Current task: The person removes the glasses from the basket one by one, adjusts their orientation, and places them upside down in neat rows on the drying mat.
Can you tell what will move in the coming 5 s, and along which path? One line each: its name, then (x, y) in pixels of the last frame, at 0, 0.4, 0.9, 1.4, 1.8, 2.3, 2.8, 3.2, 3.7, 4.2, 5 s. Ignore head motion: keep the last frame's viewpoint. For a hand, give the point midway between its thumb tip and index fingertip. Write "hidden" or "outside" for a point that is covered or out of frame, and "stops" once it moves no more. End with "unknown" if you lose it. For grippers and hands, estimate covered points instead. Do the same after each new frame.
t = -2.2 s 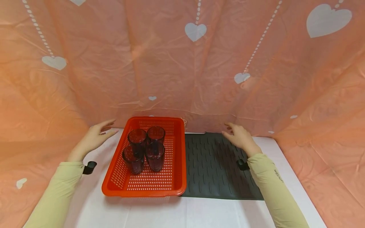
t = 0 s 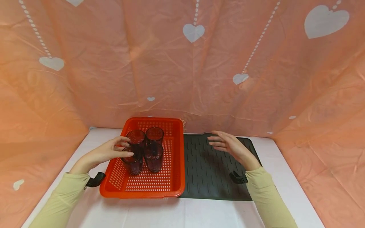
purple translucent glass: (133, 160) (133, 160) (133, 161) (133, 161) (131, 161) (128, 157) (120, 151) (119, 144) (123, 137) (139, 129) (164, 127)
left hand: (128, 147) (131, 153) (131, 155) (132, 156) (130, 155) (123, 151) (110, 147) (108, 141) (110, 136) (125, 127) (151, 125)

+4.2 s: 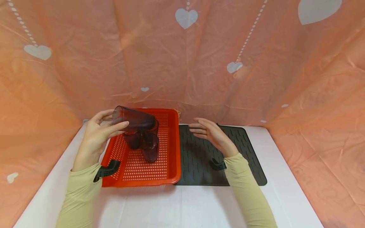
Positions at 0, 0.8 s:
purple translucent glass: (133, 119) (159, 117)
left hand: (119, 117) (146, 115)

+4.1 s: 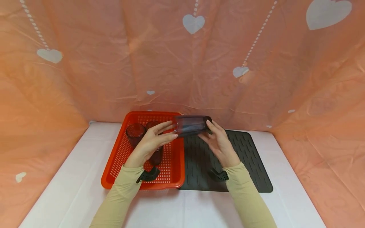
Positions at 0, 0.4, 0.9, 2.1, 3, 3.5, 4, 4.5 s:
purple translucent glass: (192, 125) (199, 126) (210, 130) (237, 135) (247, 140) (253, 144) (257, 146) (256, 148)
left hand: (171, 128) (167, 128) (154, 124) (140, 131) (142, 133) (145, 132) stops
right hand: (204, 119) (210, 120) (221, 124) (247, 133) (258, 134) (261, 134) stops

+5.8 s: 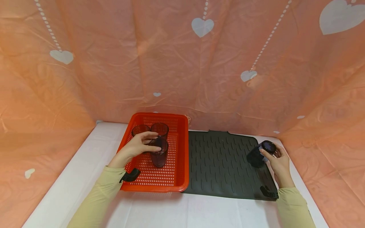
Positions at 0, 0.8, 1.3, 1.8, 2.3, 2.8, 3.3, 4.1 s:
purple translucent glass: (159, 153) (159, 153) (159, 154) (158, 153) (157, 153) (154, 151) (155, 142) (160, 130)
left hand: (156, 140) (158, 146) (158, 147) (159, 148) (157, 148) (154, 144) (151, 135) (150, 124)

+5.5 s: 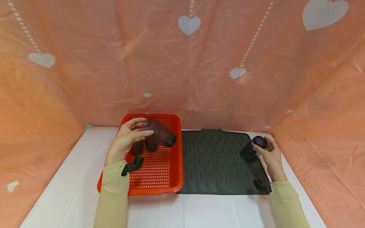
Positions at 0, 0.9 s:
purple translucent glass: (158, 132) (165, 129)
right hand: (258, 141) (260, 132)

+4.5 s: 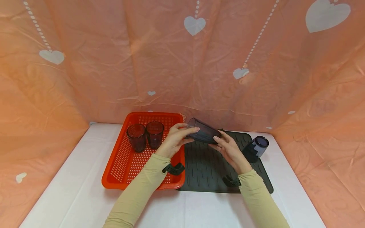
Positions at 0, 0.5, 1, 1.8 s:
purple translucent glass: (204, 132) (205, 132) (208, 132) (215, 135)
left hand: (190, 126) (190, 127) (189, 130) (172, 128)
right hand: (211, 133) (213, 133) (218, 130) (225, 131)

